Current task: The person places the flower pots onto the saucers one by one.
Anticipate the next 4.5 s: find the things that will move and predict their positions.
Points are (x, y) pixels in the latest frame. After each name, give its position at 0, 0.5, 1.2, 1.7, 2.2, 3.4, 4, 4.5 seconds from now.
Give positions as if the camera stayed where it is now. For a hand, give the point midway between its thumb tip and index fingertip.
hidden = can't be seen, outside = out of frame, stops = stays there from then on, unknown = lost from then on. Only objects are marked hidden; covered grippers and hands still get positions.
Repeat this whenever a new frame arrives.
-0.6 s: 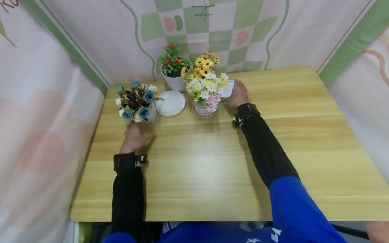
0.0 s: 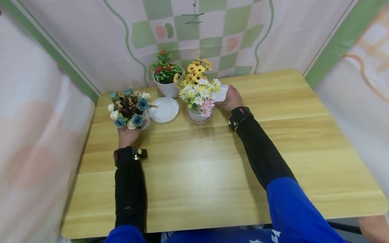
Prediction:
small white saucer: (221, 93) (221, 95) (222, 103) (223, 112) (220, 122) (199, 138) stops
pot of blue and cream roses: (131, 111) (130, 111) (130, 111) (130, 111) (130, 110) (131, 111) (135, 117) (143, 122)
right hand: (231, 94) (231, 96) (234, 105) (233, 115) (231, 124) (210, 139) stops

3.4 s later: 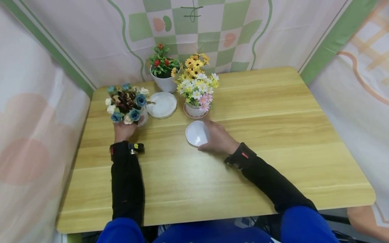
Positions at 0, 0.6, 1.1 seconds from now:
pot of blue and cream roses: (128, 106) (132, 112) (140, 117)
left hand: (141, 109) (144, 116) (148, 125)

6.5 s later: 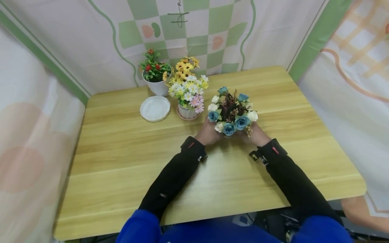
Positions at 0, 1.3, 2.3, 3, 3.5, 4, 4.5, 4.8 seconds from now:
pot of blue and cream roses: (232, 113) (228, 90) stops
large white scalloped saucer: (155, 108) (155, 108) (155, 108) (156, 107) (150, 112) (146, 120) stops
left hand: (234, 123) (232, 104) (187, 118) (161, 109) (158, 114) (152, 123) stops

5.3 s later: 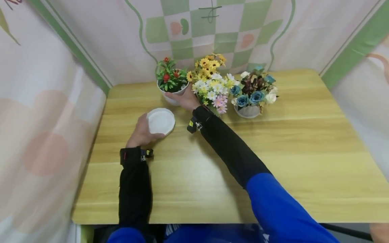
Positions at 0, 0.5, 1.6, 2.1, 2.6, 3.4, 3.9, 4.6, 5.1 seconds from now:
large white scalloped saucer: (161, 122) (157, 125) (167, 129) (185, 131) (202, 133) (207, 133) (207, 133) (205, 133) (203, 133)
white pot with red flowers: (173, 82) (175, 96) (203, 124) (226, 135) (241, 134) stops
left hand: (165, 124) (160, 127) (170, 130) (186, 133) (202, 133) (208, 133) stops
right hand: (185, 85) (187, 99) (219, 126) (242, 135) (255, 134) (259, 132) stops

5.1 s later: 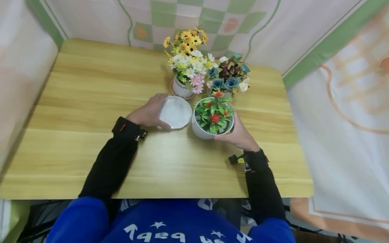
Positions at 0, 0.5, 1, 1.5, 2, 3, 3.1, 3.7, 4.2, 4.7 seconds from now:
large white scalloped saucer: (176, 112) (176, 112) (176, 112) (172, 113) (168, 115) (175, 127) (175, 127) (175, 128) (172, 127) (164, 126)
white pot with red flowers: (213, 117) (214, 117) (212, 117) (208, 111) (192, 102) (179, 103) (179, 103) (178, 105) (175, 104) (165, 102)
right hand: (229, 119) (229, 119) (227, 119) (222, 113) (206, 105) (194, 104) (194, 106) (188, 113) (186, 115) (178, 114)

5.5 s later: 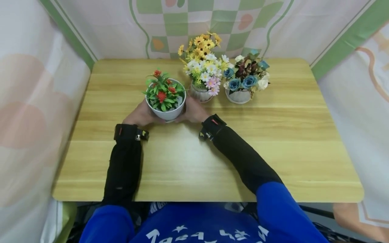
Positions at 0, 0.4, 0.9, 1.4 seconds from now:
large white scalloped saucer: (169, 121) (163, 113) (161, 105) hidden
white pot with red flowers: (165, 97) (159, 90) (156, 81) hidden
left hand: (175, 104) (168, 98) (165, 92) unknown
right hand: (182, 107) (177, 101) (174, 93) unknown

